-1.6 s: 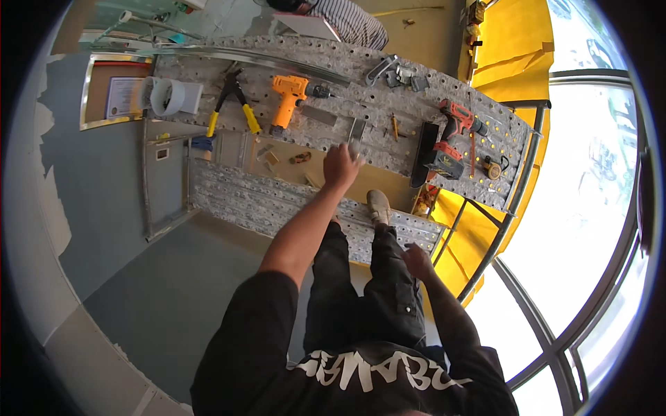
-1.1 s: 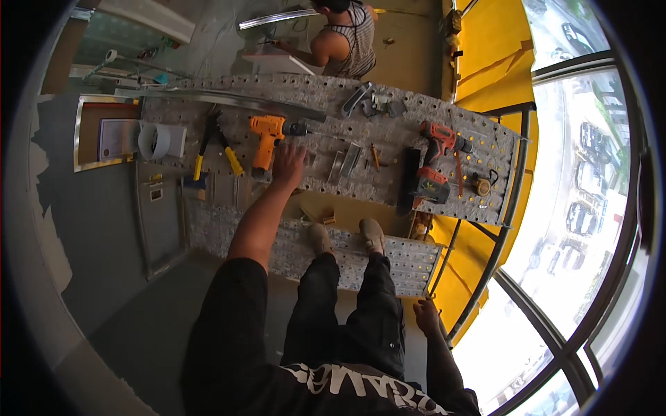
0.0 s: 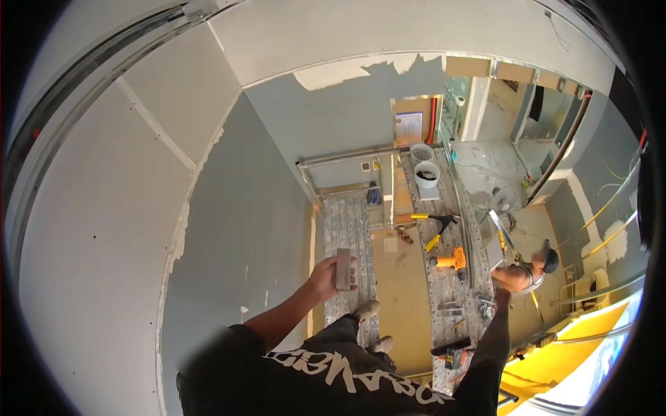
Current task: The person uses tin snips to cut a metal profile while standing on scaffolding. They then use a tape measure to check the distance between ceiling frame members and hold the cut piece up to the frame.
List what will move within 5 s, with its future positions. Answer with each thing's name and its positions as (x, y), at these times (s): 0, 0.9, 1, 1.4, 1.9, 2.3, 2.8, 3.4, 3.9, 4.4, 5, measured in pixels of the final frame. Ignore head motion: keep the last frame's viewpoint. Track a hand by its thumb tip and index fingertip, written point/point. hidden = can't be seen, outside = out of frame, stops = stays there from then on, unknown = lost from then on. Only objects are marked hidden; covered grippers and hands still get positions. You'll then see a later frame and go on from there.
short metal profile piece: (343, 269) (370, 227) (380, 225) (402, 213) (410, 223) (413, 245) (398, 262) (392, 273) (393, 272) (396, 275) (400, 258)
yellow-handled tin snips: hidden hidden (535, 314) (521, 307) (466, 348) (428, 345) (436, 349) (428, 309) (418, 311) stops
left hand: (338, 256)/(355, 260) (363, 220)/(375, 226) (372, 219)/(386, 228) (396, 207)/(408, 224) (401, 217)/(419, 231) (407, 235)/(425, 243) (401, 252)/(421, 256) (402, 269)/(408, 271) (395, 274)/(389, 280) (396, 278)/(398, 280) (396, 264)/(392, 263)
right hand: (494, 292)/(495, 291) (520, 311)/(522, 310) (528, 317)/(529, 312) (527, 304)/(524, 304) (472, 350)/(474, 348) (433, 352)/(431, 350) (425, 357)/(429, 350) (417, 330)/(436, 307) (412, 333)/(427, 310) stops

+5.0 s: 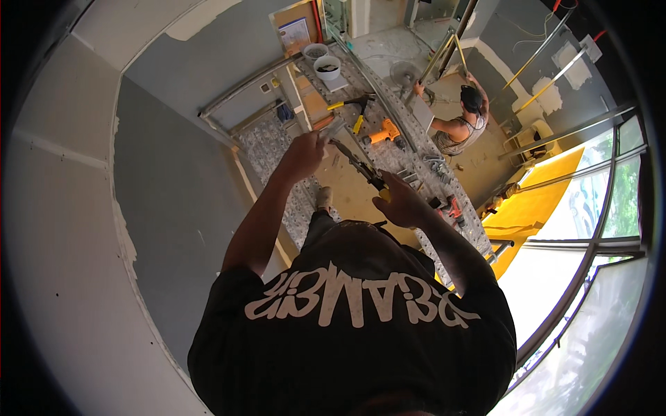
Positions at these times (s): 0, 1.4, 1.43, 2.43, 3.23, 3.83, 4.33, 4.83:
short metal profile piece: (330, 131) (334, 132) (331, 134) (313, 117) (308, 116) (310, 121) (312, 118) (310, 110)
yellow-handled tin snips: (369, 175) (381, 154) (383, 155) (375, 173) (365, 175) stops
left hand: (328, 142)/(322, 145) (323, 143)/(317, 142) (321, 143)/(326, 149) (321, 128)/(320, 120) (317, 129)/(314, 123) (319, 133)/(320, 124) (317, 125)/(322, 116) (304, 108)/(314, 103)
right hand: (378, 198)/(383, 175) (387, 179)/(392, 158) (391, 176)/(396, 155) (383, 201)/(383, 162) (367, 196)/(371, 171) (365, 195)/(368, 168) (369, 193)/(370, 171) (375, 199)/(378, 164)

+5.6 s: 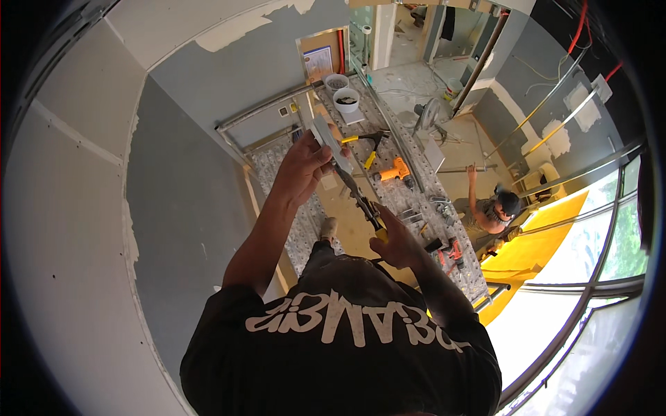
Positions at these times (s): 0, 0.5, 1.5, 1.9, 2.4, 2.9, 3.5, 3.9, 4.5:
short metal profile piece: (331, 144) (332, 143) (333, 146) (330, 154) (316, 186) (325, 221) (250, 263) (242, 269) (241, 289)
yellow-handled tin snips: (367, 210) (366, 215) (358, 209) (360, 217) (363, 222) (360, 228) (415, 275) (478, 265) (487, 243)
left hand: (330, 147)/(332, 131) (330, 149)/(337, 128) (337, 153)/(340, 134) (332, 156)/(333, 141) (322, 180)/(323, 175) (326, 216)/(328, 222) (256, 271)/(253, 271) (247, 277)/(245, 277) (248, 291)/(241, 284)
right hand: (374, 241)/(378, 204) (372, 244)/(371, 210) (362, 237)/(363, 221) (363, 237)/(366, 221) (374, 246)/(380, 215) (380, 237)/(375, 216) (415, 286)/(414, 280) (473, 272)/(473, 274) (485, 248)/(484, 253)

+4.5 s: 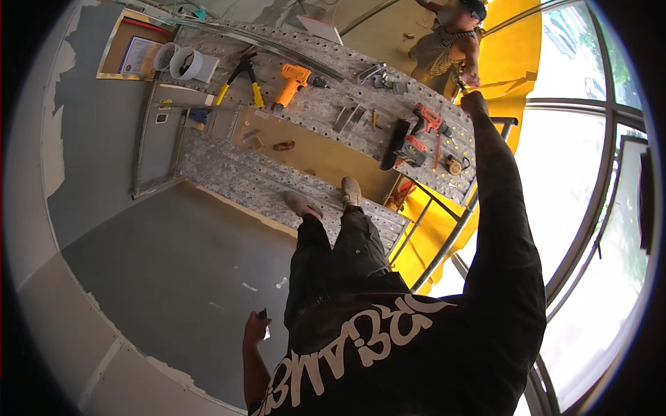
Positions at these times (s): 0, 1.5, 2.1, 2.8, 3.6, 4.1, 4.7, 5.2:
short metal profile piece: (263, 322) (276, 291) (278, 279) (252, 280) (160, 307) (148, 329) (131, 381) (135, 412)
red and black cordless drill: (420, 128) (422, 131) (373, 194) (301, 263) (188, 284) (171, 284) (139, 280) (124, 276)
left hand: (268, 320)/(261, 317) (277, 299)/(276, 297) (280, 284)/(282, 281) (248, 280)/(247, 277) (159, 311)/(158, 307) (145, 329)/(143, 324) (131, 381)/(130, 381) (137, 414)/(134, 415)
right hand: (463, 96)/(465, 101) (405, 117)/(410, 107) (376, 206)/(370, 186) (321, 270)/(312, 247) (207, 284)/(198, 266) (178, 272)/(176, 266) (136, 266)/(142, 266) (122, 262)/(128, 263)

